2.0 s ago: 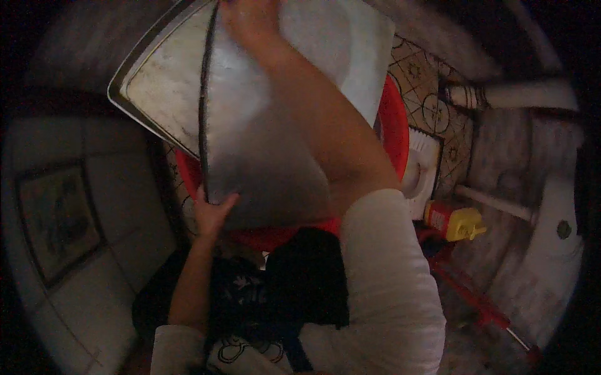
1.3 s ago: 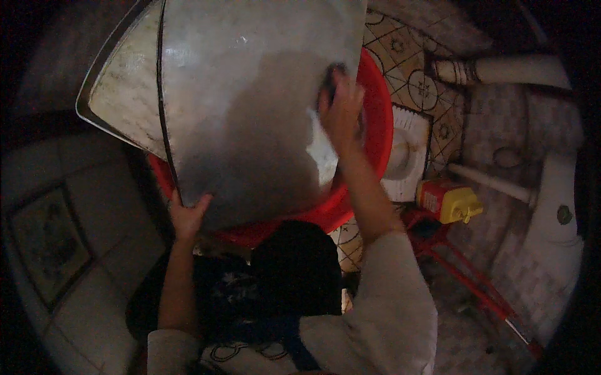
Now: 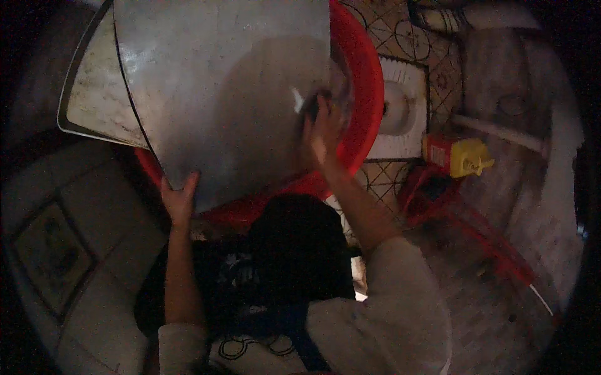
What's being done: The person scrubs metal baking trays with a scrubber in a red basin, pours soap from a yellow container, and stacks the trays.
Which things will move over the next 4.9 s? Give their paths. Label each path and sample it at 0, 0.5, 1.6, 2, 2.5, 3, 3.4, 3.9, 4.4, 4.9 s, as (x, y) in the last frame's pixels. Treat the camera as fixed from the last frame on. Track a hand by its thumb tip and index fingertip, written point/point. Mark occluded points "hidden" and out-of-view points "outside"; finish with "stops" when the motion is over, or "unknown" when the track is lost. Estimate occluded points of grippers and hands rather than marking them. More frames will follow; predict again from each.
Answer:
large metal baking tray: (235, 89) (245, 96) (255, 109) (256, 105) (252, 100) (256, 108) (247, 114) (244, 91) (256, 89) (256, 110)
dark steel wool scrubber: (315, 106) (313, 90) (332, 86) (328, 81) (300, 78) (295, 163) (300, 154) (198, 147) (198, 138) (274, 131)
left hand: (194, 175)/(175, 168) (193, 148)/(184, 145) (200, 146)/(187, 143) (203, 144)/(190, 142) (207, 148)/(200, 140) (196, 137)/(194, 128) (190, 141)/(199, 128) (198, 155)/(207, 140) (200, 147)/(216, 137) (189, 149)/(211, 138)
right hand: (308, 114)/(321, 94) (305, 98)/(316, 82) (309, 105)/(310, 100) (310, 88)/(316, 80) (295, 92)/(300, 71) (304, 176)/(300, 158) (299, 165)/(306, 155) (213, 162)/(194, 154) (199, 134)/(185, 123) (268, 143)/(270, 130)

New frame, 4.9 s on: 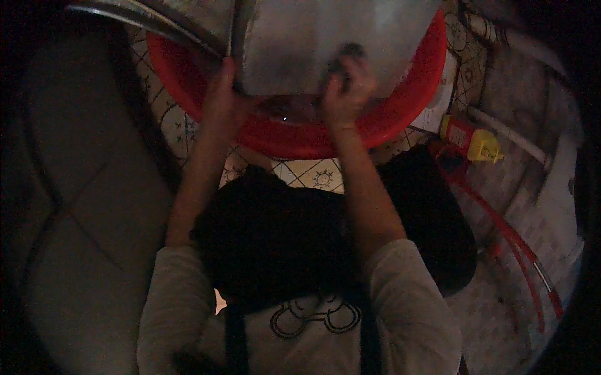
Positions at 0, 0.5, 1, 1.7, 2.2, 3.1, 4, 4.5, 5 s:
large metal baking tray: (329, 33) (323, 28) (298, 19) (299, 11) (329, 1) outside outside outside outside
dark steel wool scrubber: (346, 62) (403, 71) (375, 76) (409, 42) outside hidden hidden hidden hidden
left hand: (225, 57)/(250, 53) (225, 54)/(245, 54) (225, 77)/(220, 63) (205, 74)/(225, 71) (223, 78)/(241, 81) (237, 80)/(250, 90) (228, 101)/(232, 108) (218, 102)/(226, 111) (234, 96)/(242, 110)
right hand: (332, 74)/(343, 59) (383, 63)/(400, 60) (374, 74)/(391, 79) (408, 39)/(417, 44) unknown

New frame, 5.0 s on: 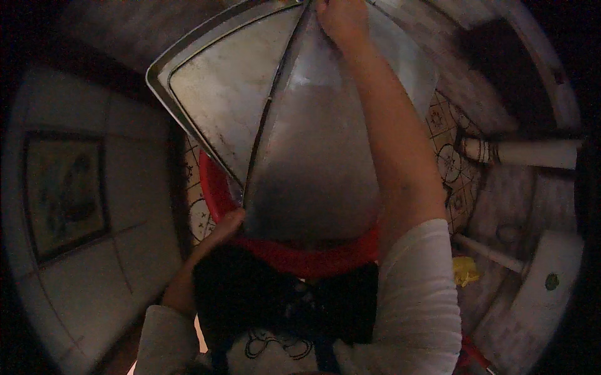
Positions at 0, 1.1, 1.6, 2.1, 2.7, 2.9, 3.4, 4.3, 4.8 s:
large metal baking tray: (329, 122) (332, 126) (324, 129) (410, 162) (399, 205) (411, 175) (414, 170) (411, 220) (405, 210)
dark steel wool scrubber: hidden (418, 58) (384, 144) (492, 197) (427, 153) hidden hidden (510, 92) (496, 75)
left hand: (245, 209)/(250, 219) (239, 213)/(247, 219) (231, 173)/(241, 181) (345, 247)/(331, 229) (347, 286)/(333, 272) (348, 283)/(334, 270) (347, 285)/(339, 268) (349, 307)/(335, 294) (346, 306)/(336, 292)
right hand: (317, 4)/outside (412, 52)/(423, 48) (383, 147)/(391, 133) (492, 192)/(515, 170) (414, 159)/(420, 138) (335, 251)/(338, 239) (340, 257)/(343, 239) (489, 91)/(507, 94) (480, 74)/(485, 64)

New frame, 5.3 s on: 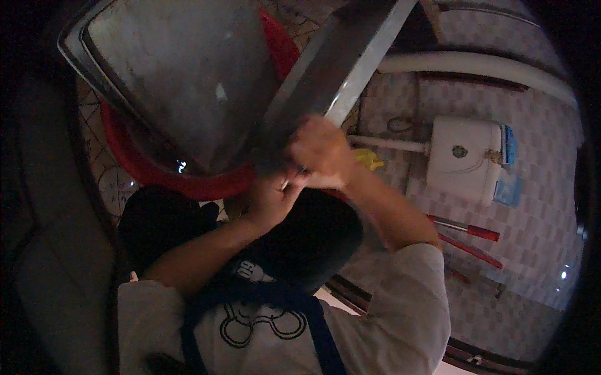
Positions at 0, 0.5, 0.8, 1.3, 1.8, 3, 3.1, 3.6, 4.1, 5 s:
large metal baking tray: (329, 84) (326, 93) (314, 105) (305, 34) (270, 71) (303, 119) (303, 119) (311, 48) (273, 53) (238, 106)
dark steel wool scrubber: (388, 14) (375, 37) (365, 55) (239, 117) (299, 48) (358, 161) (360, 157) (371, 136) (362, 85) (141, 84)
left hand: (302, 181)/(292, 176) (301, 189)/(294, 180) (295, 175)/(290, 168) (211, 109)/(227, 112) (201, 80)/(228, 98) (320, 226)/(311, 218) (307, 210)/(307, 201) (205, 6)/(209, 15) (182, 80)/(175, 76) (105, 116)/(104, 87)
right hand: (292, 163)/(300, 149) (286, 171)/(294, 157) (369, 54)/(369, 66) (243, 118)/(242, 108) (286, 52)/(291, 44) (362, 139)/(360, 138) (361, 138)/(359, 136) (364, 131)/(376, 118) (369, 77)/(377, 79) (132, 131)/(121, 124)

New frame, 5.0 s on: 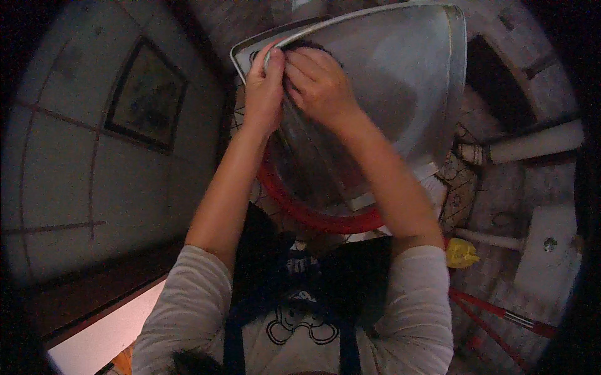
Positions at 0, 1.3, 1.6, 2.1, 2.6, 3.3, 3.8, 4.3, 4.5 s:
large metal baking tray: (376, 103) (343, 124) (330, 130) (320, 140) (305, 120) (303, 132) (299, 144) (311, 144) (322, 144)
dark steel wool scrubber: (310, 51) (294, 121) (317, 169) (365, 183) (238, 138) (258, 87) (281, 100) (329, 184) (356, 207)
left hand: (278, 51)/(283, 42) (242, 92)/(262, 87) (237, 95)/(247, 103) (236, 156)/(240, 158) (211, 147)/(229, 141) (242, 150)/(240, 147) (227, 163)/(242, 161) (225, 137)/(240, 138) (242, 123)/(248, 124)
right hand: (289, 81)/(285, 66) (290, 143)/(276, 133) (315, 179)/(310, 172) (361, 179)/(371, 171) (239, 161)/(228, 155) (251, 77)/(247, 75) (272, 99)/(274, 87) (337, 198)/(330, 186) (363, 217)/(360, 210)

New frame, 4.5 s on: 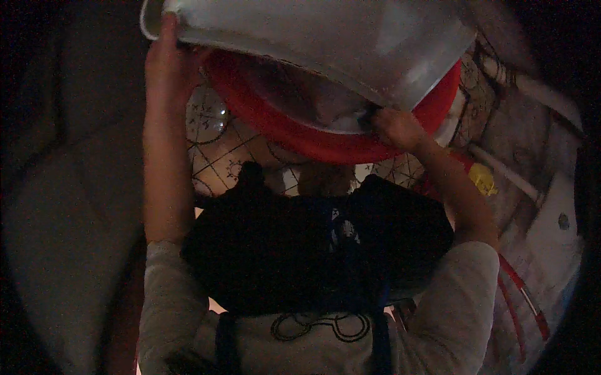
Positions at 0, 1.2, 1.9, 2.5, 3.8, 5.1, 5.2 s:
large metal baking tray: (329, 26) (324, 19) (308, 29) (295, 40) (307, 39) (302, 30) (299, 17)
dark steel wool scrubber: (370, 118) (230, 28) (263, 72) (289, 110) (377, 114) (272, 52) (330, 54)
left hand: (167, 13)/(185, 14) (162, 34)/(187, 26) (169, 45)/(183, 37) (261, 52)/(267, 73) (254, 59)/(255, 58) (216, 38)/(228, 42) (209, 35)/(226, 41)
right hand: (381, 134)/(375, 123) (201, 63)/(204, 48) (317, 89)/(326, 71) (290, 129)/(285, 116) (385, 123)/(390, 114) (258, 66)/(267, 48) (319, 72)/(327, 52)

